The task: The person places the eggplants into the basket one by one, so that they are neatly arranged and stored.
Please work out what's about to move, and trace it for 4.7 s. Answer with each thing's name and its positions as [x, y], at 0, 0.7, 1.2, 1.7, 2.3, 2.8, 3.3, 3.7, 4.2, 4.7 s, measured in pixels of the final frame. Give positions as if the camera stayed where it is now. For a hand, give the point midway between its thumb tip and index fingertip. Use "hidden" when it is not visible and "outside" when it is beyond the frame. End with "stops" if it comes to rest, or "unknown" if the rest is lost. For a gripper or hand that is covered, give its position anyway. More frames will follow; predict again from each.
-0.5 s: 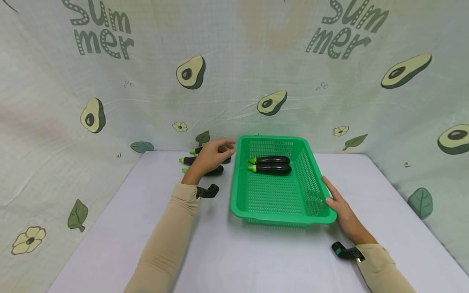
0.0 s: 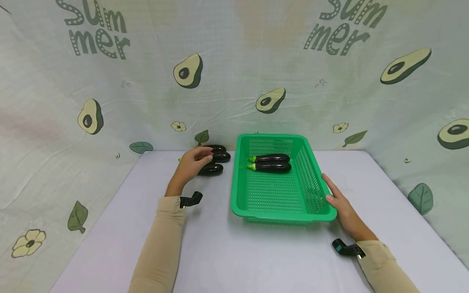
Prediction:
left hand: [213, 154] [200, 162] [201, 169] [202, 171] stops

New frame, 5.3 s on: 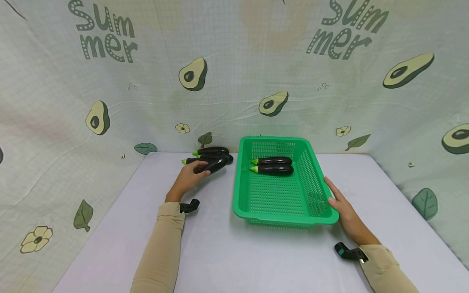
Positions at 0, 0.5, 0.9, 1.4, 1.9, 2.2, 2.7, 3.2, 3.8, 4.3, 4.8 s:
dark purple eggplant with green stem: [209, 167] [212, 162] [217, 160] [221, 159] [229, 157] [236, 154] [250, 153] [261, 152] [277, 155] [281, 158] [281, 161]
left hand: [208, 169] [211, 166] [214, 163] [218, 162] [226, 159] [234, 156] [249, 153] [261, 153] [275, 156] [280, 158] [281, 162]

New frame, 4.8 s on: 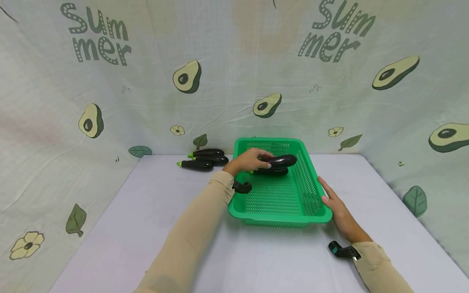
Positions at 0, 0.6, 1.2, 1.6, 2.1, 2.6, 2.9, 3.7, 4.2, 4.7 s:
dark purple eggplant with green stem: [276, 161] [274, 167] [269, 175] stops
left hand: [275, 162] [274, 166] [272, 174] [272, 175] [270, 175] [270, 175] [269, 174] [257, 152] [234, 151] [211, 155]

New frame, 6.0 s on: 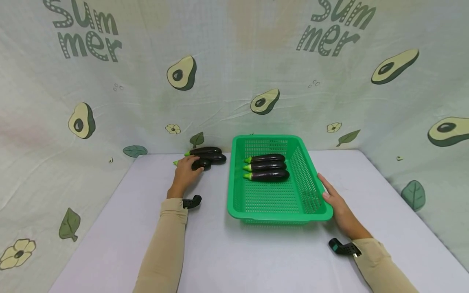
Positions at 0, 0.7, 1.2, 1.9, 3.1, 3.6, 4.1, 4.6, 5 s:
dark purple eggplant with green stem: [194, 164] [195, 165] [195, 165] [196, 154] [203, 151] [211, 153] [216, 158] [222, 157] [228, 156]
left hand: [200, 163] [202, 164] [203, 163] [201, 153] [209, 149] [216, 150] [221, 155] [223, 155] [230, 154]

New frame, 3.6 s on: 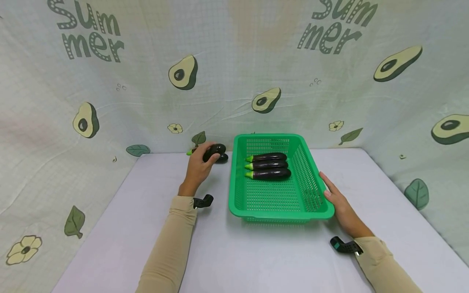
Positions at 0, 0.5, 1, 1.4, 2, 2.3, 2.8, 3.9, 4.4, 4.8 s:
dark purple eggplant with green stem: [211, 151] [216, 156] [222, 155] [227, 154] [237, 154] [242, 154] [244, 153] [255, 154] [266, 154] [273, 152]
left hand: [217, 149] [223, 153] [225, 154] [231, 153] [244, 153] [248, 154] [249, 153] [258, 155] [267, 154] [273, 154]

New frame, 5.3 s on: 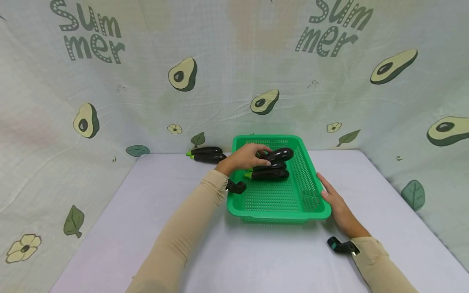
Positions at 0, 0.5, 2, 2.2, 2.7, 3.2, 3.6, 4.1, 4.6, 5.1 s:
dark purple eggplant with green stem: [273, 156] [271, 164] [270, 177] [269, 179] [269, 184] stops
left hand: [274, 159] [273, 166] [274, 179] [273, 180] [273, 182] [271, 182] [271, 181] [266, 160] [237, 144] [216, 148]

